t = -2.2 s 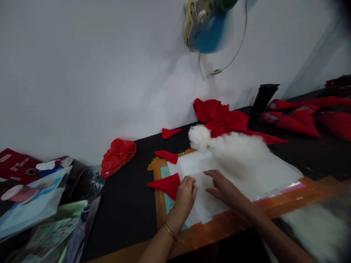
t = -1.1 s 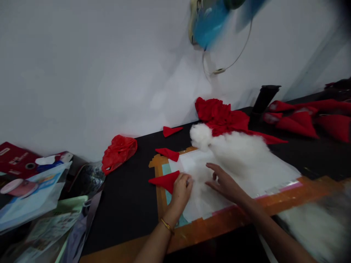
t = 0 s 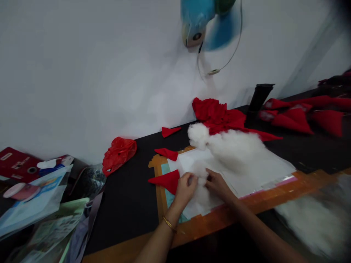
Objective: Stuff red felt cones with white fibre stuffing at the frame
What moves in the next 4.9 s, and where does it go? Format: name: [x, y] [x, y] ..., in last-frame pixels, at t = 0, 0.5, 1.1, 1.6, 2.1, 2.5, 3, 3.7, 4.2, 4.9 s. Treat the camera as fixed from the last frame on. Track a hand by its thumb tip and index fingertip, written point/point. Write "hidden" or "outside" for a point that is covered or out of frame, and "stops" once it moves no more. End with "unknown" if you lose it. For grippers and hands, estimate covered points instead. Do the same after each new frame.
tuft of white fibre stuffing: [200, 178] [196, 180] [197, 181] [197, 179] [197, 179] [197, 177] [196, 181] [198, 181] [195, 184] [198, 186]
left hand: [195, 177]/[196, 180] [186, 175]/[187, 177] [187, 175]/[188, 177] [187, 183]/[189, 169] [183, 185]/[185, 174] [189, 177]/[192, 163] [185, 183]/[187, 175] [192, 182]/[193, 180] [186, 190]/[186, 185] [169, 188]/[171, 187]
right hand: [202, 180]/[203, 181] [208, 174]/[203, 175] [208, 177]/[205, 177] [204, 181]/[198, 164] [212, 179]/[205, 167] [206, 185]/[197, 163] [208, 182]/[200, 171] [202, 177]/[202, 177] [201, 186]/[190, 163] [203, 189]/[200, 185]

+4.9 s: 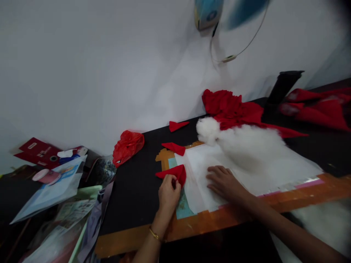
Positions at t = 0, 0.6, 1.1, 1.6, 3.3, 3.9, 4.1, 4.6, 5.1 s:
red felt cone: [174, 173] [173, 174] [172, 171] [181, 169] [168, 174] [161, 183] [162, 182] [168, 186] [172, 187]
tuft of white fibre stuffing: [206, 182] [190, 186] [187, 197] [191, 194] [182, 187] [184, 193] [181, 196] [184, 203] [186, 204]
left hand: [176, 182]/[178, 181] [178, 183]/[180, 183] [181, 187]/[184, 186] [180, 185]/[177, 180] [173, 174]/[172, 170] [154, 172]/[153, 164] [158, 171]/[160, 167] [170, 176]/[164, 169] [173, 176]/[174, 175]
right hand: [211, 185]/[208, 181] [183, 182]/[185, 184] [181, 183]/[177, 181] [185, 177]/[181, 176] [182, 195]/[176, 184] [187, 201]/[179, 192] [185, 203]/[179, 187] [183, 204]/[176, 202] [184, 203]/[173, 198]

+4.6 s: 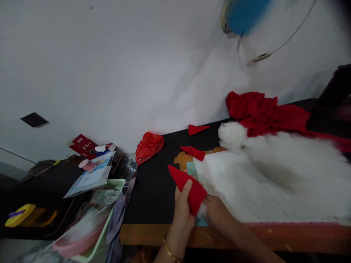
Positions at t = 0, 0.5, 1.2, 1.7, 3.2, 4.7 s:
red felt cone: [190, 188] [193, 190] [190, 187] [180, 186] [193, 184] [204, 193]
tuft of white fibre stuffing: [202, 210] [205, 211] [197, 211] [194, 196] hidden hidden
left hand: [190, 179]/[184, 171] [193, 180]/[193, 178] [189, 180]/[189, 177] [173, 175]/[180, 174] [198, 188]/[194, 178] [211, 203]/[211, 197]
right hand: [202, 210]/[194, 207] [203, 210]/[192, 202] [202, 213]/[188, 200] [204, 206]/[194, 194] [206, 208]/[197, 208] [200, 189]/[201, 189]

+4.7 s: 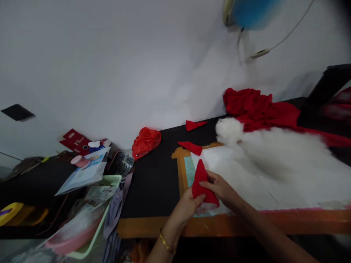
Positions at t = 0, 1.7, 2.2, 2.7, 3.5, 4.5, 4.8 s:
red felt cone: [202, 186] [193, 191] [195, 191] [199, 184] [196, 187] [194, 189] [197, 191]
left hand: [209, 195]/[208, 189] [197, 188]/[189, 173] [197, 184]/[193, 177] [203, 186]/[198, 178] [195, 178]/[190, 174] [196, 182]/[188, 175] [204, 189]/[194, 175]
right hand: [198, 182]/[199, 182] [197, 211]/[191, 203] [195, 210]/[188, 192] [199, 196]/[198, 202] [199, 190]/[198, 197] [200, 198]/[200, 198] [202, 197]/[198, 191]

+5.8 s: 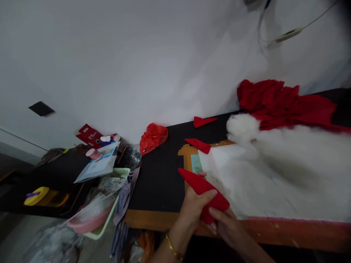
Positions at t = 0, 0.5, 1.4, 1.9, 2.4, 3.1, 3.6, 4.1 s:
red felt cone: [206, 193] [205, 195] [194, 181] [200, 181] stops
left hand: [213, 190]/[203, 175] [212, 192]/[200, 173] [197, 178]/[195, 174] [194, 174]/[201, 174] [196, 177]/[200, 173] [196, 178]/[204, 177] [194, 177]/[201, 177] [191, 175]/[197, 170]
right hand: [210, 205]/[210, 219] [208, 208]/[205, 218] [212, 191]/[208, 184] [216, 194]/[208, 190] [209, 199]/[202, 196] [207, 193]/[205, 194] [207, 197]/[203, 198] [207, 196]/[200, 193]

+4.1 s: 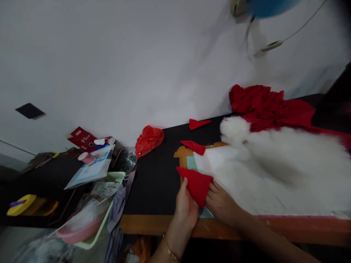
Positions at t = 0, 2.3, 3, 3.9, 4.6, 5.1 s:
red felt cone: [197, 184] [200, 176] [203, 180] [206, 183] [206, 183] [207, 186]
tuft of white fibre stuffing: hidden [201, 181] [203, 181] [210, 193] [208, 189] [210, 194]
right hand: [202, 197]/[196, 194] [211, 181]/[204, 169] [209, 178]/[207, 177] [210, 177]/[204, 175] [212, 178]/[203, 173] [211, 180]/[202, 176]

